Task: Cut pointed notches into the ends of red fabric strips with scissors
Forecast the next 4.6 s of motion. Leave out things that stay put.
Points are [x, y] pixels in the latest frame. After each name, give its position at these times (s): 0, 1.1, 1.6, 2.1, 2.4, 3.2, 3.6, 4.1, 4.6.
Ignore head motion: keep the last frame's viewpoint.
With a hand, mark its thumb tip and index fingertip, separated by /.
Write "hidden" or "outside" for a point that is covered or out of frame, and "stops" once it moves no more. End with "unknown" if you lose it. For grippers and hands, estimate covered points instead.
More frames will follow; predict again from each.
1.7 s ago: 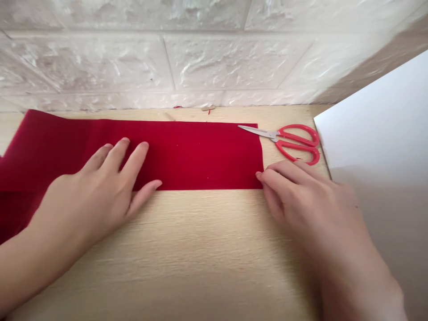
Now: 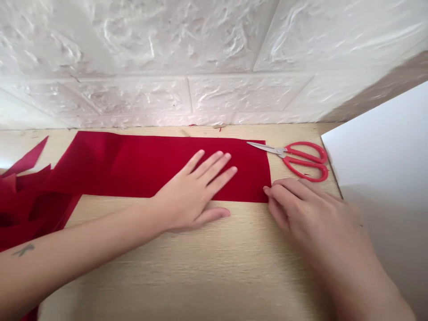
red-handled scissors: [292, 156] [292, 156] [292, 156] [293, 153] [296, 153] [301, 160] stops
left hand: [229, 210]/[231, 167] [98, 150]/[78, 135] [95, 149]/[75, 135] [95, 150]/[74, 133] [93, 150]/[75, 133] [100, 152]/[74, 133] [99, 151]/[75, 133] [90, 144]/[70, 134] [151, 162]/[135, 137]
right hand: [279, 193]/[274, 207] [283, 194]/[278, 209] [275, 183]/[270, 181] [283, 151]/[281, 148] [286, 151]/[289, 146] [155, 174]/[176, 144] [226, 159]/[252, 139] [232, 159]/[258, 141] [230, 161]/[258, 141]

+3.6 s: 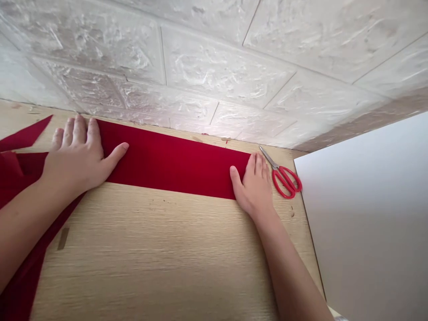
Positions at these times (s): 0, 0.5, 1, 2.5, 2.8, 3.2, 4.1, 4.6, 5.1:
long red fabric strip: [172, 162] [172, 162] [172, 162] [170, 162] [170, 160] [177, 161] [181, 165] stops
left hand: [124, 143]/[91, 119] [113, 134]/[83, 118] [173, 161]/[154, 135] [242, 168]/[240, 155] [244, 168]/[240, 162] [252, 165]/[247, 156] [270, 156]/[271, 157] [270, 158]/[269, 160] [268, 157]/[261, 162]
right hand: [231, 167]/[250, 154] [236, 168]/[254, 156] [234, 169]/[254, 156] [314, 166]/[300, 161] [302, 164]/[292, 162] [275, 164]/[277, 161] [283, 161]/[279, 160] [277, 161]/[272, 161] [277, 161]/[271, 161]

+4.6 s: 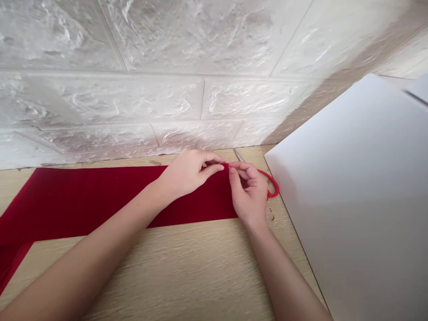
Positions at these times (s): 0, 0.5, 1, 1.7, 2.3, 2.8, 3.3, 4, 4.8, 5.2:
left hand: [222, 166]/[225, 167] [221, 164]/[218, 170] [222, 164]/[218, 171] [221, 164]/[221, 171] [222, 165]/[223, 170] [220, 166]/[219, 173] [219, 167]/[219, 174] [219, 168]/[221, 174] [217, 164]/[217, 169] [216, 164]/[217, 168]
right hand: [230, 167]/[227, 168] [229, 167]/[226, 167] [227, 168]/[225, 168] [225, 171]/[225, 166] [226, 170]/[224, 171] [220, 173]/[221, 172] [221, 173]/[220, 174] [223, 171]/[222, 173] [227, 171]/[228, 169] [227, 171]/[230, 169]

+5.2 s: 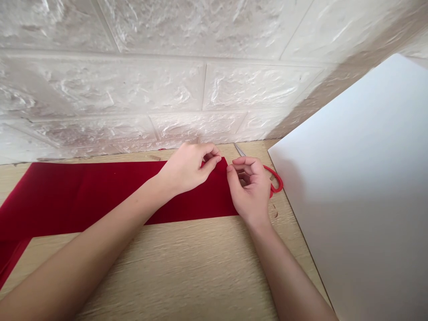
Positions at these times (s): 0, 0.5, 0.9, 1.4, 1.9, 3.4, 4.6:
right hand: [231, 165]/[233, 163] [250, 178]/[238, 180] [231, 188]/[232, 195] [219, 187]/[209, 179] [212, 185]/[208, 169] [227, 162]/[228, 162] [231, 160]/[229, 162]

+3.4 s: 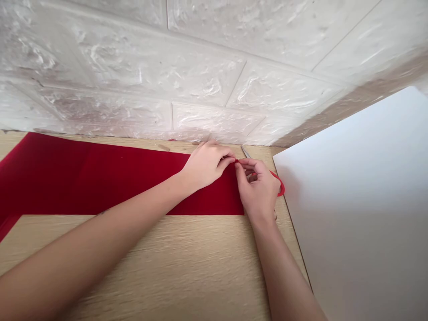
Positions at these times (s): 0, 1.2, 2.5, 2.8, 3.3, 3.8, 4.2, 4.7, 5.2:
long red fabric strip: [138, 179] [137, 181] [137, 181] [133, 179] [125, 180] [132, 180] stops
left hand: [232, 158]/[233, 162] [231, 165]/[236, 163] [235, 196]/[231, 165] [233, 197]/[232, 163] [230, 199]/[232, 165] [212, 204]/[212, 166] [123, 185]/[125, 149] [70, 174]/[58, 138] [71, 173]/[47, 138]
right hand: [238, 163]/[237, 163] [242, 161]/[238, 163] [248, 161]/[243, 159] [235, 160]/[232, 156] [221, 160]/[222, 146] [209, 165]/[216, 149] [206, 167]/[217, 150] [206, 168]/[216, 150] [215, 168]/[225, 151]

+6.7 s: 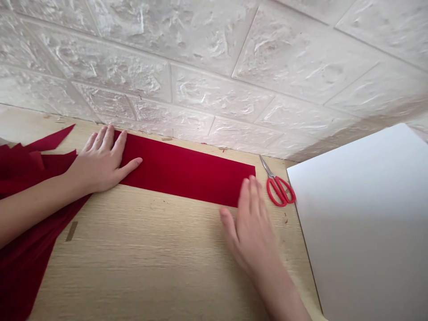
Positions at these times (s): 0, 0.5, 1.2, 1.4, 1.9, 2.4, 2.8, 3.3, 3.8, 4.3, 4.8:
left hand: [138, 156]/[122, 131] [138, 157]/[122, 131] [156, 158]/[145, 127] [212, 169]/[206, 161] [245, 169]/[243, 164] [247, 165]/[248, 164] [247, 165]/[250, 167] [254, 170]/[248, 166] [250, 167]/[250, 169] [257, 167]/[257, 171] [258, 167]/[256, 171]
right hand: [222, 205]/[241, 177] [239, 176]/[250, 165] [276, 176]/[273, 169] [274, 175]/[268, 172] [266, 175]/[259, 175] [265, 175]/[257, 171] [264, 175]/[256, 170] [263, 176]/[259, 171] [261, 174]/[257, 172] stops

